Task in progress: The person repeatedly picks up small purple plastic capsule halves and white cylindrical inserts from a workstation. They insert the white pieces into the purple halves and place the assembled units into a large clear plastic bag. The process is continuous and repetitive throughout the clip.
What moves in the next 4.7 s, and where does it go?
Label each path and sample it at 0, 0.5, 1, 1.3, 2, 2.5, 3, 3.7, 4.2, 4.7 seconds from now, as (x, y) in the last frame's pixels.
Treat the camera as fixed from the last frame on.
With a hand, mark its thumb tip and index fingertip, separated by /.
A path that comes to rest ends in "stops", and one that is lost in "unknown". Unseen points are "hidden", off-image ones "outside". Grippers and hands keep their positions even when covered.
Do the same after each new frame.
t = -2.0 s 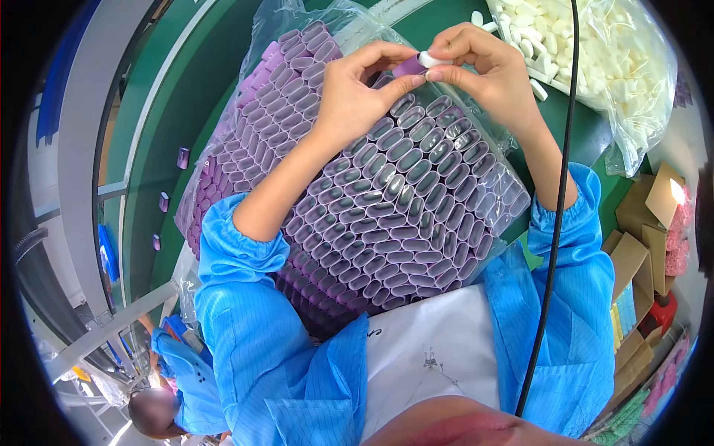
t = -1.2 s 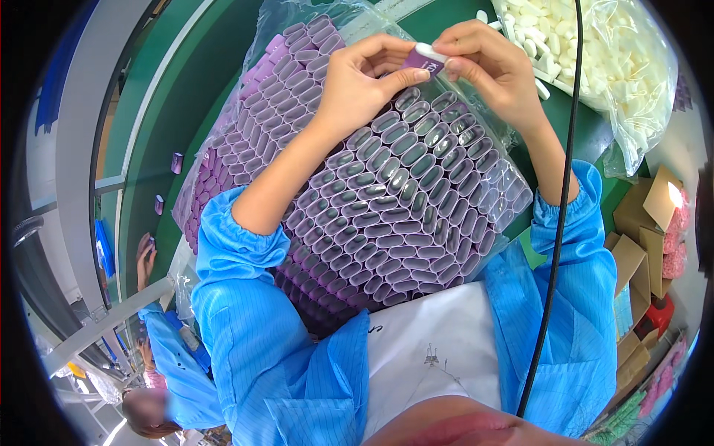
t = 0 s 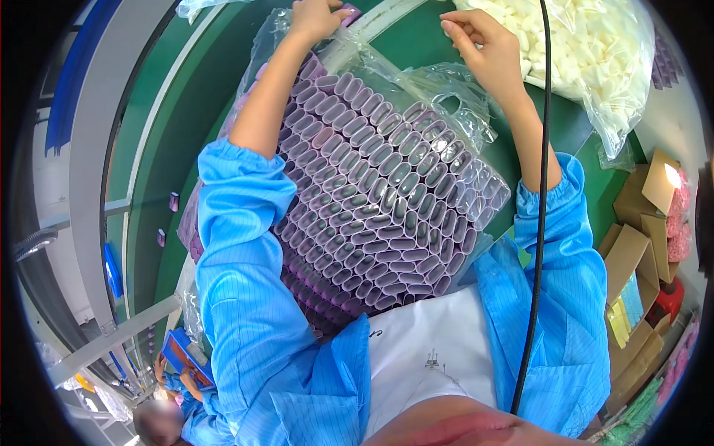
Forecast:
purple plastic shell: hidden hidden hidden hidden hidden hidden hidden (365, 44) (382, 55) (375, 58)
white plastic insert: hidden (461, 34) (462, 45) (462, 48) (448, 41) (447, 30) (445, 33) (416, 18) (406, 38) (393, 47)
left hand: (344, 12)/(334, 4) (422, 112)/(415, 97) (373, 9)/(348, 9) (310, 39)/(291, 43) (265, 74)/(262, 70) (274, 68)/(273, 69) (351, 69)/(345, 49) (352, 51)/(373, 23) (384, 79)/(393, 34) (388, 64)/(384, 44)
right hand: (444, 27)/(444, 19) (462, 42)/(474, 36) (457, 48)/(468, 41) (457, 50)/(469, 45) (443, 43)/(455, 37) (442, 33)/(453, 27) (440, 34)/(446, 26) (418, 26)/(422, 23) (396, 48)/(395, 37) (404, 56)/(396, 38)

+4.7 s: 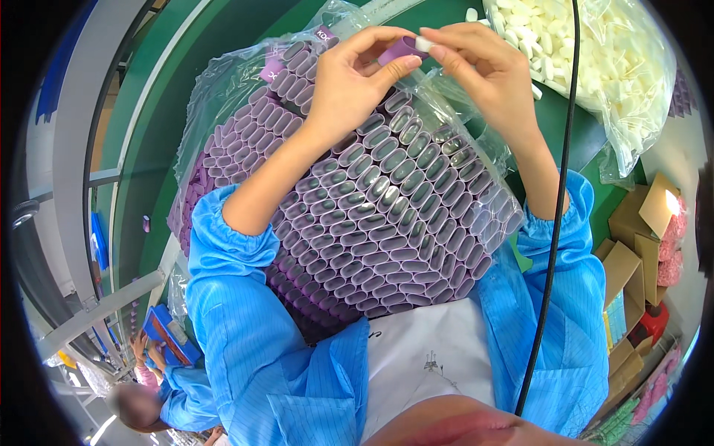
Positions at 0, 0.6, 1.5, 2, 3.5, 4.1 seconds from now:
purple plastic shell: (399, 51) (407, 60) (418, 63) (423, 51) (246, 64) hidden
large clear plastic bag: (348, 169) (348, 169) (348, 169) (348, 169) (331, 193) (343, 180)
left hand: (414, 61)/(412, 37) (415, 72)/(413, 42) (422, 69)/(419, 38) (420, 59)/(422, 32) (219, 121)/(223, 118) (417, 92)/(403, 77)
right hand: (435, 55)/(428, 33) (436, 60)/(435, 49) (442, 62)/(433, 49) (446, 64)/(436, 39) (445, 52)/(431, 39) (514, 61)/(518, 59)

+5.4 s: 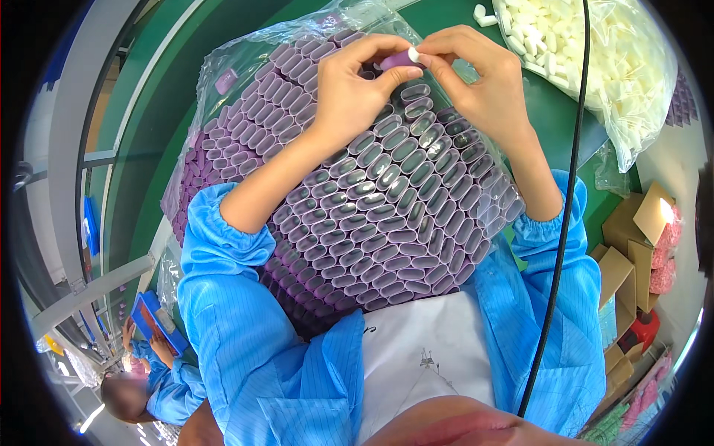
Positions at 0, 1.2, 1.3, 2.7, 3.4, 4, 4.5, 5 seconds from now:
purple plastic shell: (398, 61) (406, 59) (409, 58) hidden hidden (221, 61) stops
white plastic insert: hidden hidden hidden (378, 49) (378, 49) (376, 42) (400, 46) (424, 51)
left hand: (412, 73)/(405, 49) (414, 64)/(410, 38) (411, 63)/(407, 38) outside outside (366, 56)/(356, 48) (415, 84)/(415, 70) (396, 84)/(406, 78)
right hand: (426, 57)/(426, 51) (430, 63)/(420, 46) (430, 62)/(420, 45) outside/(511, 1) outside/(512, 4) (370, 53)/(375, 38) (437, 55)/(440, 43) (430, 59)/(432, 47)

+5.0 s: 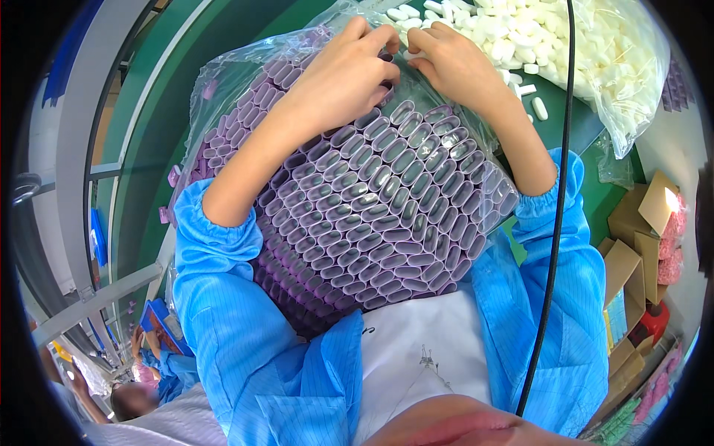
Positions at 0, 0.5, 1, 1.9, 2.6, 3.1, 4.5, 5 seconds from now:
purple plastic shell: (386, 94) (393, 65) (387, 54) (363, 52) (368, 55) (375, 63) (248, 41) (248, 41)
purple plastic shell: hidden hidden hidden hidden hidden hidden (381, 82) (386, 68)
white plastic insert: (411, 54) (402, 37) (395, 28) (393, 46) (394, 48) (397, 60) hidden hidden
left hand: (384, 87)/(393, 81) (382, 70)/(390, 25) (397, 69)/(406, 44) (393, 66)/(389, 38) (394, 67)/(390, 37) (397, 79)/(396, 49) (257, 17)/(249, 5) (392, 79)/(375, 69)
right hand: (417, 61)/(418, 48) (401, 43)/(397, 27) (406, 32)/(400, 24) (405, 53)/(400, 43) (415, 53)/(406, 42) (415, 63)/(409, 51) (442, 61)/(448, 54) (439, 34)/(446, 24)

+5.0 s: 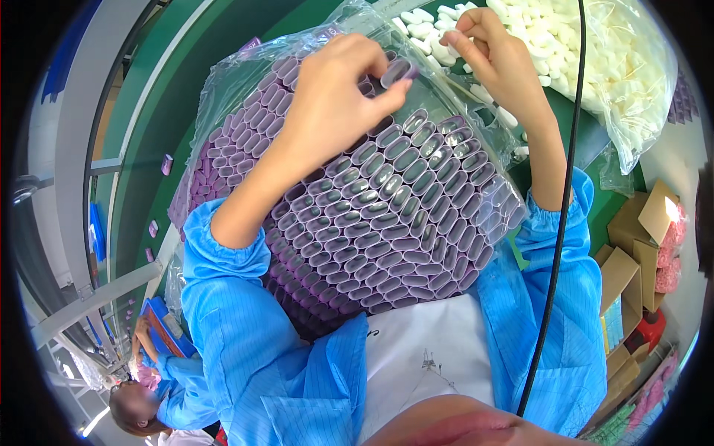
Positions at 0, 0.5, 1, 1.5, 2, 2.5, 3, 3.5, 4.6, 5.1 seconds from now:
purple plastic shell: (397, 74) (411, 50) (403, 55) (412, 62) (407, 62) (249, 4) (205, 110) stops
purple plastic shell: hidden hidden hidden hidden hidden (394, 73) (394, 73) (413, 44) (405, 54) (416, 61)
white plastic insert: (453, 48) (432, 36) (422, 46) (421, 49) (413, 45) hidden hidden hidden hidden hidden
white plastic insert: hidden hidden hidden hidden hidden hidden (465, 75) (443, 33) (421, 43) (428, 49)
left hand: (404, 86)/(387, 76) (405, 64)/(407, 35) (405, 72)/(403, 40) (405, 75)/(405, 44) (409, 77)/(408, 43) (248, 9)/outside (341, 37)/(338, 24) (409, 54)/(394, 28) (414, 68)/(406, 43) (414, 71)/(412, 45)
right hand: (452, 41)/(460, 31) (446, 45)/(438, 35) (430, 59)/(427, 45) (441, 59)/(430, 43) (425, 70)/(418, 46) (470, 23)/(471, 4) (461, 78)/(467, 69) (445, 45)/(443, 36) (441, 55)/(432, 44) (444, 69)/(444, 52)

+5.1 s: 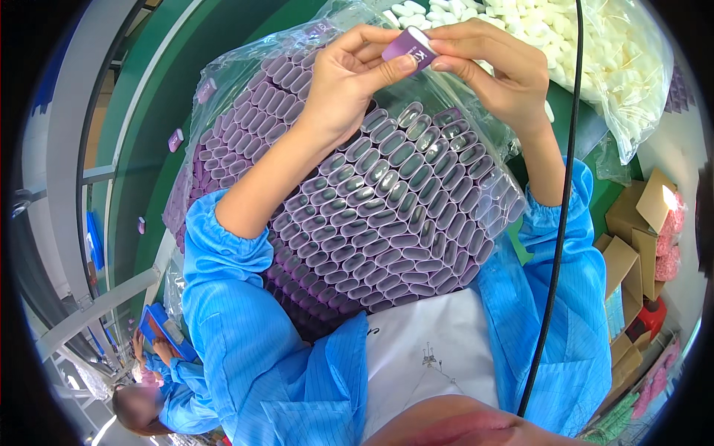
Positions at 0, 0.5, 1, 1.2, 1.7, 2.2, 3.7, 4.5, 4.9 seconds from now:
purple plastic shell: (409, 51) outside (262, 23) (253, 41) stops
purple plastic shell: (377, 57) (377, 57) (377, 57) (374, 58) (394, 25) (404, 34) (263, 0) (243, 44) (243, 44)
purple plastic shell: hidden hidden hidden hidden hidden hidden (357, 56) (378, 50) (402, 26)
white plastic insert: hidden hidden (460, 52) (444, 21) (424, 25) (424, 23) hidden hidden hidden
left hand: (408, 63)/(405, 37) outside (326, 18)/(315, 9) (385, 63)/(374, 48) (384, 30)/(384, 13) (394, 37)/(397, 21) (257, 3)/(253, 3) (374, 59)/(359, 51) (402, 38)/(402, 10)
right hand: (438, 60)/(438, 42) (471, 11)/(474, 2) (462, 49)/(463, 43) (453, 33)/(458, 26) (431, 35)/(431, 30) (433, 36)/(431, 29) (452, 17)/(453, 1) (436, 24)/(440, 12) (432, 26)/(432, 18)

